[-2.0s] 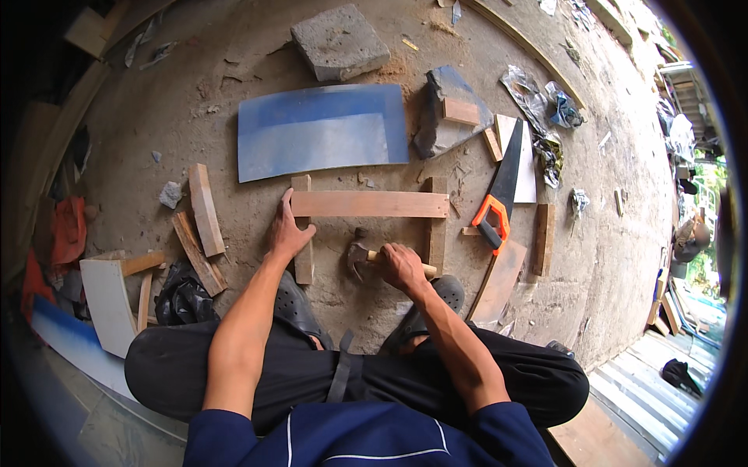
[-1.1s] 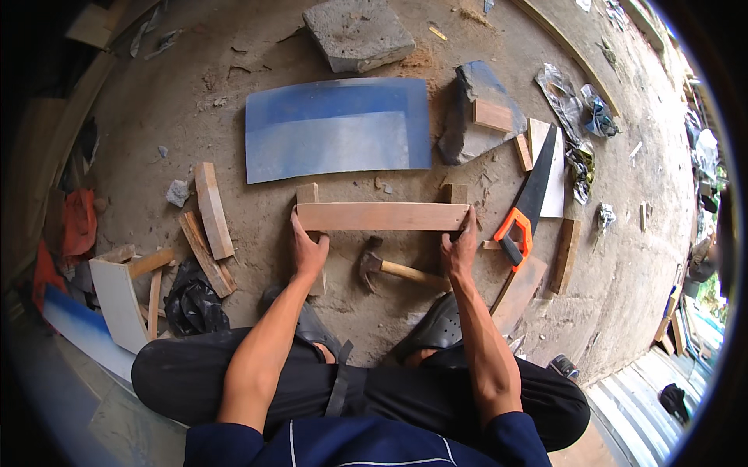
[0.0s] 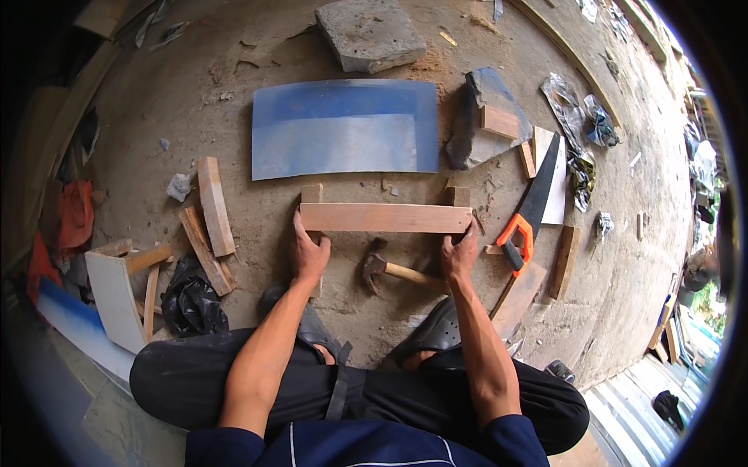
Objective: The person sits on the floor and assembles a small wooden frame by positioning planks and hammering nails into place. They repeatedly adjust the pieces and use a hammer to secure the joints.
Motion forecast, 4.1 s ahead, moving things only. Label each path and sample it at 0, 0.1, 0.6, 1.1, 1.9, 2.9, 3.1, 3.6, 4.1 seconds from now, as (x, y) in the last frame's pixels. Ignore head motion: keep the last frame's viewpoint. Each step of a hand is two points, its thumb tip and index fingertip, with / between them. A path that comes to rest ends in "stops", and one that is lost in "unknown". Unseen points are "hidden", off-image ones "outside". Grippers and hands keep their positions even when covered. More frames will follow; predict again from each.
left hand: (323, 236)/(295, 208) (324, 236)/(296, 208) (303, 211)/(301, 209) (303, 210)/(302, 207) (305, 215)/(303, 212) (302, 213)/(300, 211) stops
right hand: (450, 234)/(469, 215) (450, 234)/(471, 214) (459, 238)/(473, 217) (452, 239)/(471, 218) (424, 230)/(461, 210) (439, 227)/(462, 211) (489, 219)/(492, 212) (479, 184)/(482, 182) (497, 178)/(499, 179)

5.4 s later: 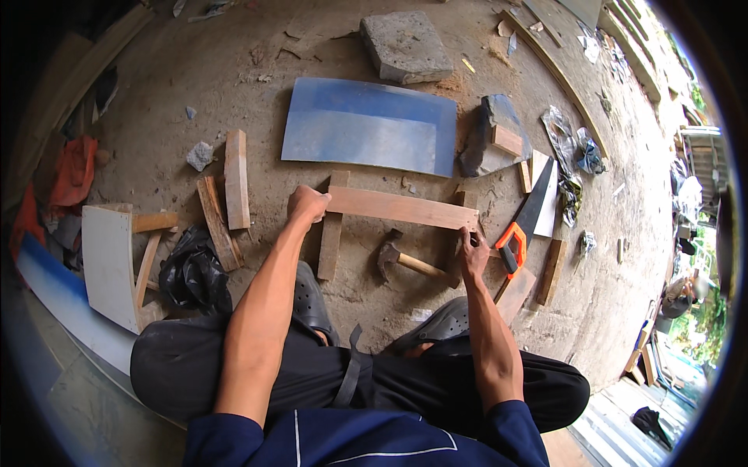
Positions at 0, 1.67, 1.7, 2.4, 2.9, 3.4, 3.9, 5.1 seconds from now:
left hand: (327, 197)/(325, 207) (328, 203)/(317, 202) (328, 203)/(317, 203) (333, 204)/(324, 196) (333, 206)/(324, 203) (332, 205)/(325, 199) (334, 191)/(330, 188) (337, 188)/(332, 186)
right hand: (464, 228)/(470, 228) (459, 235)/(470, 226) (459, 235)/(470, 226) (469, 194)/(469, 187) (341, 190)/(340, 183) (341, 189)/(339, 184) (343, 198)/(333, 184) (408, 262)/(412, 258)

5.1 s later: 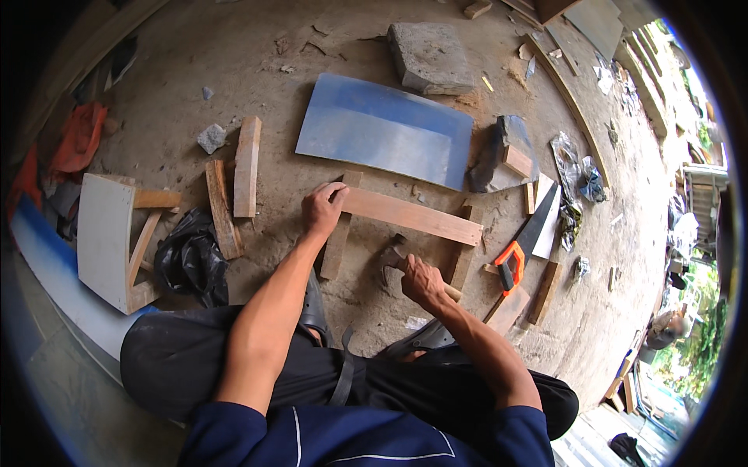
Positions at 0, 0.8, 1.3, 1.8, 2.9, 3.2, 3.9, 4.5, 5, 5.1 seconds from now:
claw hammer with wooden handle: (409, 269) (380, 213) (377, 209) (379, 209) (380, 210) (381, 211) (394, 218) (400, 198) (393, 195) (394, 192)
left hand: (347, 188)/(341, 185) (343, 191)/(341, 185) (344, 192)/(342, 186) (344, 191)/(343, 186) (341, 204)/(338, 202) (342, 203)/(338, 201) (354, 208)/(337, 193) stops
right hand: (407, 269)/(411, 265) (357, 212)/(363, 207) (354, 205)/(361, 208) (355, 205)/(363, 212) (351, 209)/(354, 186) (357, 210)/(361, 189) (385, 226)/(391, 217) (394, 197)/(393, 191) (392, 195)/(390, 190) (390, 188)/(390, 184)

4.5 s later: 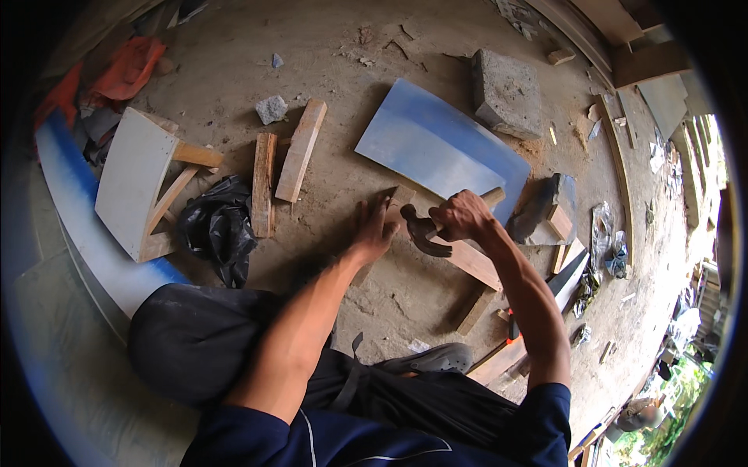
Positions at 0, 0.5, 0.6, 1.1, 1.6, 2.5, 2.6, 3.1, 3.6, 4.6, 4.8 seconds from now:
claw hammer with wooden handle: (442, 223) (437, 218) (439, 216) (438, 228) (434, 221) (431, 227) (429, 231) (420, 248) (407, 247) (424, 228) (417, 234)
long flat pinkish wooden plank: (459, 251) (454, 248) (454, 248) (460, 252) (434, 243) (452, 252) stops
left hand: (396, 224)/(385, 198) (397, 224)/(385, 198) (397, 224)/(385, 199) (397, 228)/(387, 200) (398, 223)/(387, 199) (398, 222)/(387, 196) (398, 221)/(388, 197) (388, 219)/(386, 207) (386, 218)/(381, 210) (389, 217)/(385, 212) (391, 217)/(388, 214)
right hand: (441, 224)/(441, 218) (439, 221)/(439, 216) (439, 214)/(440, 210) (442, 227)/(441, 224) (424, 230)/(414, 210) (415, 223)/(416, 200) (413, 227)/(414, 207) (419, 231)/(413, 239) (402, 229)/(399, 239) (413, 224)/(414, 202) (407, 231)/(407, 210)

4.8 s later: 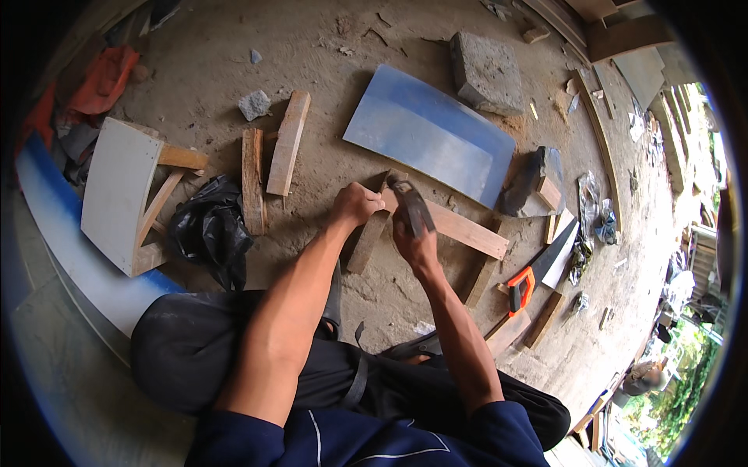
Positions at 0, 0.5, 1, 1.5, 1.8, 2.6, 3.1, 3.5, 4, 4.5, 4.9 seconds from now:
claw hammer with wooden handle: (411, 215) (407, 208) (417, 216) (421, 216) (426, 210) (425, 201) (427, 200) (416, 203) (422, 206) (408, 212) (417, 210)
right hand: (401, 213)/(400, 191) (398, 217)/(396, 199) (403, 213)/(406, 191) (426, 217)/(423, 212) (426, 210)/(424, 205) (426, 200)/(425, 194) (410, 195)/(411, 181) (407, 207)/(403, 190) (408, 205)/(406, 179) (402, 208)/(397, 184) (405, 209)/(410, 194)

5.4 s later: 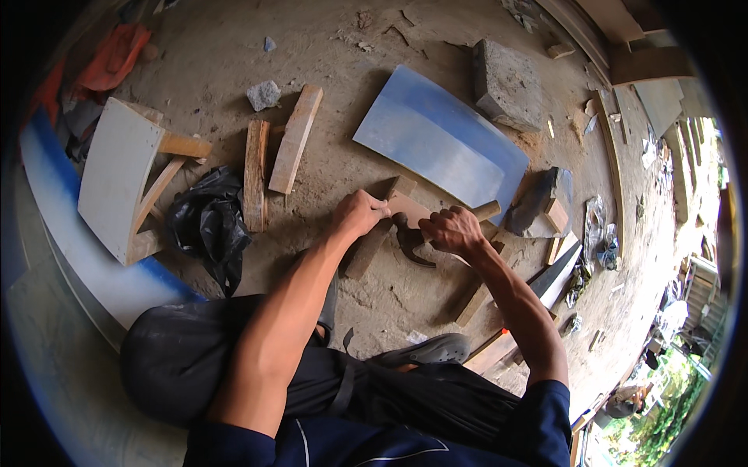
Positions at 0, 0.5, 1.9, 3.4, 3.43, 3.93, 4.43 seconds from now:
claw hammer with wooden handle: (432, 231) (433, 224) (442, 209) (419, 211) (422, 213) (448, 244) (412, 284)
long flat pinkish wooden plank: (432, 226) (453, 246) (436, 235) (453, 242) stops
left hand: (388, 213)/(382, 204) (389, 215)/(383, 207) (389, 211)/(382, 203) (390, 208)/(385, 202) (391, 207)/(386, 201) (393, 221)/(381, 196) (376, 222)/(362, 203)
right hand: (429, 227)/(431, 228) (432, 221)/(431, 222) (425, 213)/(428, 213) (408, 211)/(408, 185) (408, 210)/(410, 186) (435, 248)/(438, 226) (411, 279)/(417, 276)

